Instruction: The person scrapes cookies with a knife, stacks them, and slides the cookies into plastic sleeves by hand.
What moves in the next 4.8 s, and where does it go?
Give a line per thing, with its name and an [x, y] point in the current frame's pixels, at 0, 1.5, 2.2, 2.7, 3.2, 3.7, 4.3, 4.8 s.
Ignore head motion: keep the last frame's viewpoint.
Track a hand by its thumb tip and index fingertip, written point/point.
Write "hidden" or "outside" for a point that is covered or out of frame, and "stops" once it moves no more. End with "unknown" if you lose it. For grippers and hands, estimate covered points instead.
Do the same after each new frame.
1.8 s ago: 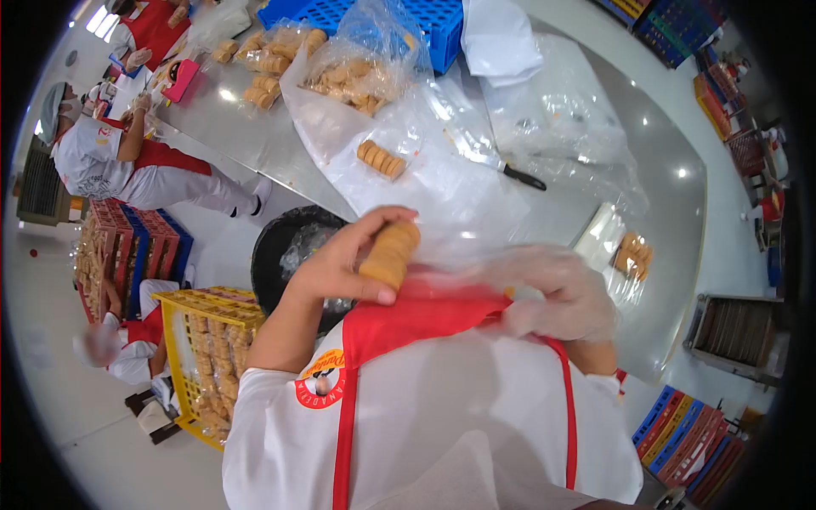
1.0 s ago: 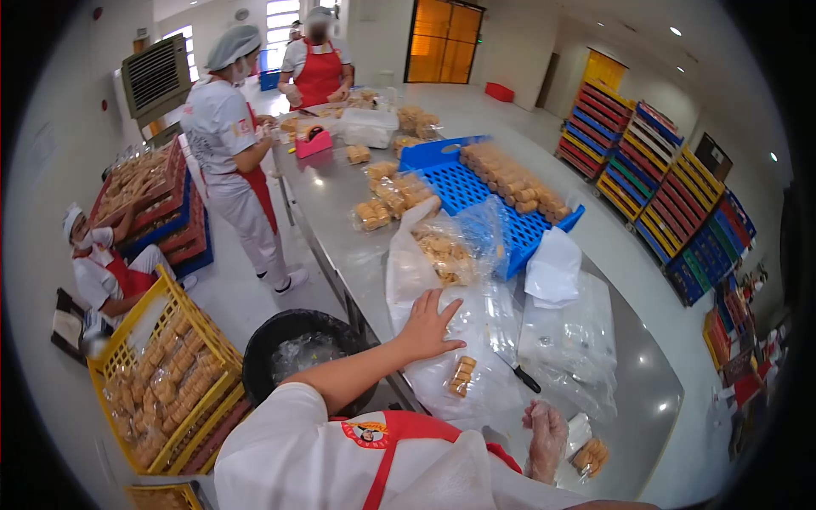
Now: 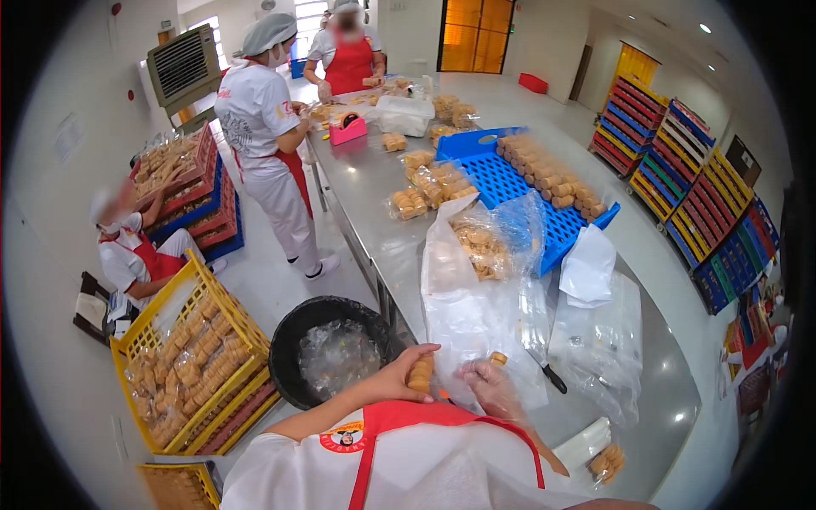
clear plastic cookie wrapper: [427, 374] [443, 370] [494, 381] [514, 394] [509, 385] [511, 381] [506, 384] [505, 385]
taller stack of round cookies: [423, 366] [436, 358] [489, 366] [513, 379] [508, 371] stops
short stack of round cookies: [418, 384] [429, 389] [472, 393] [490, 402] [484, 392] stops
left hand: [430, 401]/[437, 344] [416, 354]/[413, 340] [469, 367]/[472, 355] [493, 375]/[497, 368] [492, 367]/[492, 350] [491, 376]/[493, 352] stops
right hand: [467, 373]/[460, 371] [455, 367]/[456, 343] [492, 382]/[503, 359] [510, 396]/[527, 375] [497, 397]/[524, 364] [498, 393]/[525, 363] [499, 396]/[524, 367] [494, 403]/[523, 369]

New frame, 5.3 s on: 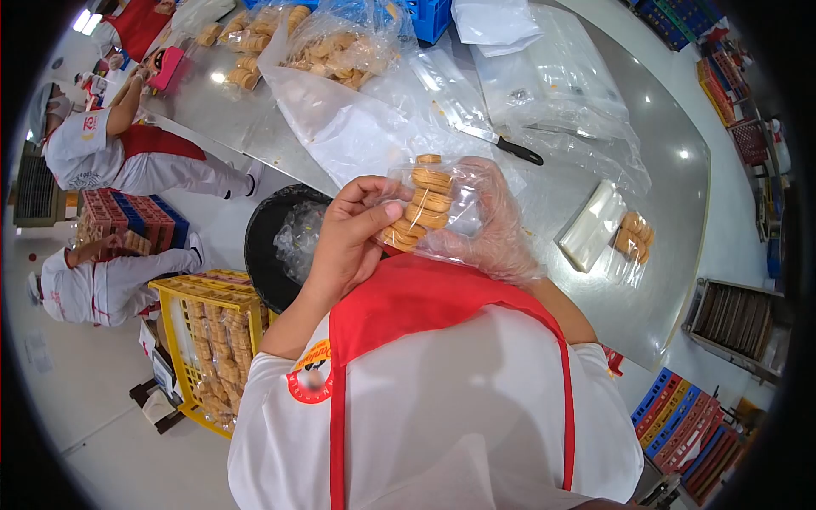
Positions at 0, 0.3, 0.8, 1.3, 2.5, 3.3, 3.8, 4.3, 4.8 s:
clear plastic cookie wrapper: [431, 213] [431, 213] [365, 197] [315, 192] [319, 189] [319, 189] [304, 182] [203, 230] [208, 269]
taller stack of round cookies: [430, 198] [431, 202] [505, 178] [485, 184] [487, 184] [488, 179] [481, 179] [494, 177] [492, 181]
short stack of round cookies: [400, 236] [404, 239] [346, 216] [306, 213] [308, 215] [312, 213] [299, 210] [230, 237] [238, 263]
left hand: [394, 206]/[393, 186] [402, 210]/[394, 183] [332, 195]/[323, 170] [282, 194]/[277, 170] [286, 197]/[282, 174] [288, 193]/[286, 170] [265, 188]/[289, 160] [214, 202]/[254, 137] [222, 239]/[259, 143]
right hand: [426, 248]/[441, 176] [426, 249]/[437, 178] [495, 208]/[511, 149] [490, 193]/[493, 157] [523, 168]/[508, 147] [491, 179]/[483, 151] [483, 188]/[485, 154] [491, 189]/[510, 157] [494, 192]/[507, 157]

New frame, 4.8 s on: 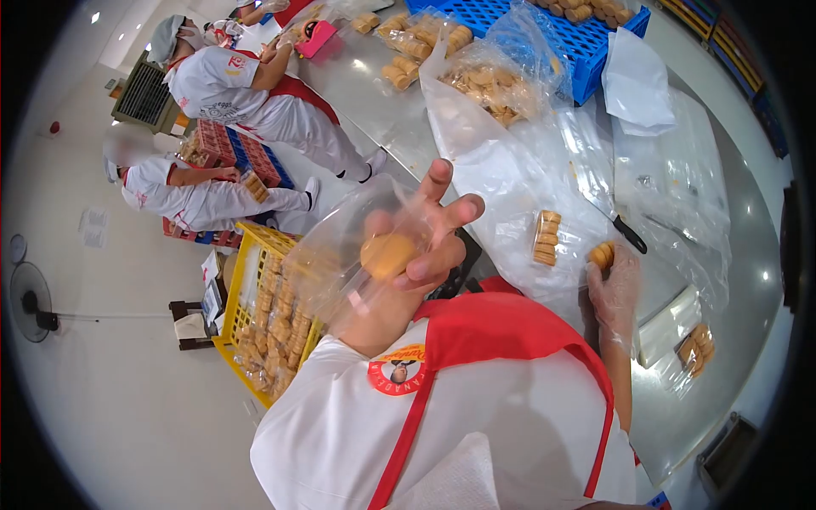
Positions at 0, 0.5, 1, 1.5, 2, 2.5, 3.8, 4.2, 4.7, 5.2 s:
clear plastic cookie wrapper: [357, 249] [308, 277] [311, 295] [358, 218] [357, 216] [408, 199] [392, 212] [402, 210] [443, 224] [437, 239]
taller stack of round cookies: [600, 256] [626, 244] [578, 221] [562, 225] [561, 234] [586, 255] [532, 184] stops
short stack of round cookies: [389, 255] [346, 276] [334, 291] [362, 248] [361, 247] [406, 224] [390, 228] [398, 226] [429, 246] [418, 250]
left hand: [380, 228]/[443, 160] [338, 261]/[381, 172] [322, 276]/[347, 198] [338, 240]/[348, 228] [342, 239]/[355, 222] [387, 210]/[401, 199] [367, 216]/[373, 203] [376, 210]/[382, 194] [416, 220]/[408, 194] [409, 226]/[407, 202]
right hand: [598, 267]/[619, 238] [618, 257]/[644, 230] [571, 241]/[594, 200] [556, 247]/[578, 200] [571, 246]/[562, 208] [602, 275]/[585, 234] [539, 179]/[533, 171] [567, 146]/[565, 137] [456, 235]/[438, 227] [429, 261]/[411, 229]

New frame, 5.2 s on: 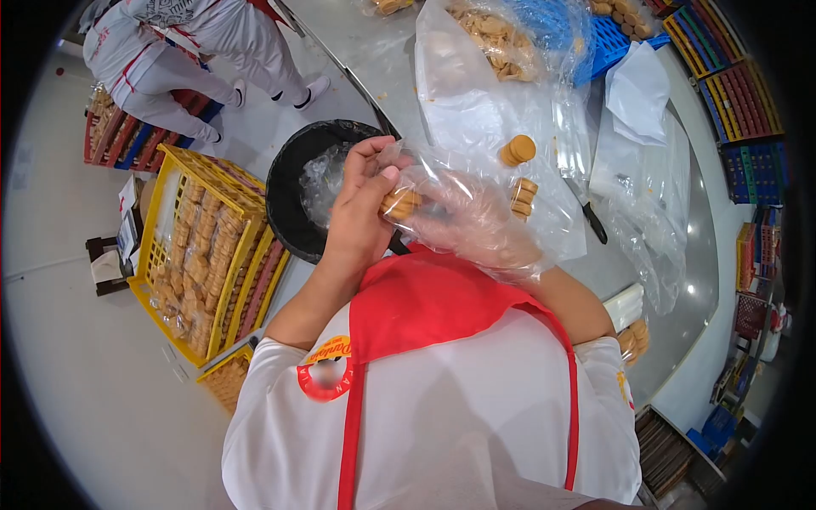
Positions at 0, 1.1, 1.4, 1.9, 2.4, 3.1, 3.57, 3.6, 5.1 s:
clear sleeve with cookie stack: [524, 199] [524, 199] [524, 199] [524, 199] [524, 199] [524, 199] [533, 211] [532, 211] [512, 220]
short stack of round cookies: [400, 203] [504, 215] [502, 231] [512, 226] [574, 225] [586, 236] [582, 240] [581, 242] [612, 253]
left hand: [393, 171]/[390, 140] [470, 242]/[485, 191] [487, 242]/[497, 208] [502, 236]/[510, 206] [480, 201]/[480, 179] [521, 154]/[525, 127] [507, 238]/[546, 188] [509, 237]/[546, 189] [493, 276]/[506, 169]
right hand: [418, 221]/[398, 175] [521, 234]/[527, 191] [534, 246]/[521, 210] [547, 238]/[528, 214] [580, 228]/[583, 212] [598, 234]/[598, 217] [594, 247]/[602, 226] [593, 249]/[601, 227] [617, 279]/[638, 245]

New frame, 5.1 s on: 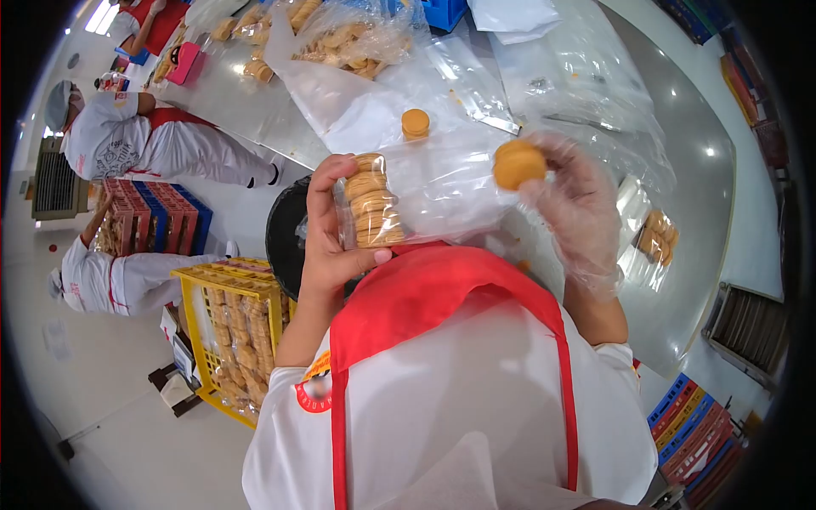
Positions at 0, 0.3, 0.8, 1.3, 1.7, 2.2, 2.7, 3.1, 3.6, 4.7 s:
clear sleeve with cookie stack: [389, 198] [386, 202] [390, 210] [399, 216] [391, 204] [422, 177] [440, 171] stops
short stack of round cookies: [519, 164] [501, 174] [496, 204] [448, 242] [425, 236] [450, 184] [457, 178] stops
black-handled knife: [513, 131] [513, 131] [513, 131] [513, 131] [513, 131] [513, 131] [513, 131] [513, 131] [525, 140] [553, 170]
left hand: [387, 257]/[349, 163] [387, 264]/[354, 168] [378, 268]/[364, 172] [387, 233]/[368, 148] [379, 201]/[361, 159] [420, 195]/[392, 170] [437, 186]/[417, 165] [438, 189]/[422, 145] [397, 125]/[392, 111] [416, 140]/[411, 111]
right hand: [523, 190]/[530, 138] [505, 202]/[511, 150] [505, 225]/[502, 175] [467, 266]/[446, 217] [448, 243]/[426, 226] [508, 200]/[462, 175] [526, 194]/[505, 177] [543, 150]/[535, 131] [541, 153]/[536, 138] [567, 187]/[561, 170]

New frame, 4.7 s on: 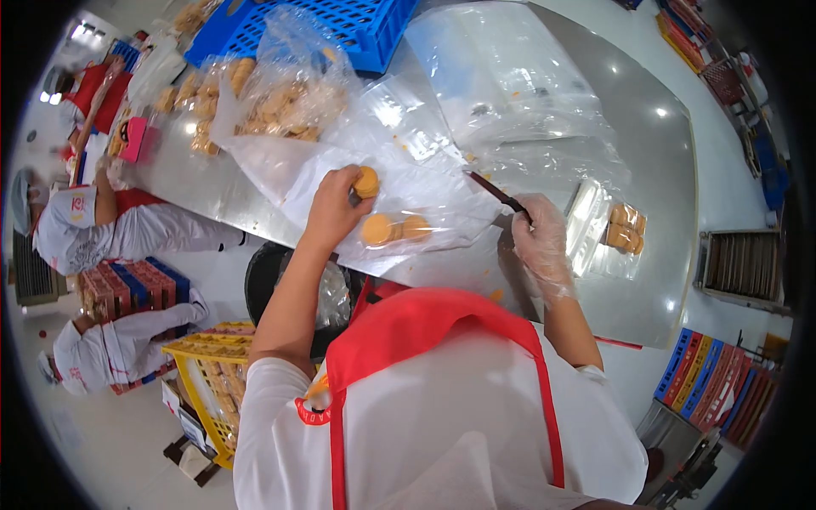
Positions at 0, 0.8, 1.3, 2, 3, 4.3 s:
taller stack of round cookies: [365, 182] [361, 252] [345, 298] [320, 302] [249, 380] [317, 326]
black-handled knife: [506, 200] [394, 226] [349, 253] [332, 252] [258, 316] [315, 280]
left hand: [369, 197]/[358, 171] [366, 271]/[347, 262] [357, 328]/[309, 268] [325, 321]/[300, 273] [276, 377]/[237, 404] [335, 354]/[293, 315]
right hand: [523, 215]/[515, 199] [391, 285]/[382, 225] [355, 315]/[343, 252] [337, 297]/[333, 256] [275, 323]/[267, 312] [318, 313]/[313, 291]

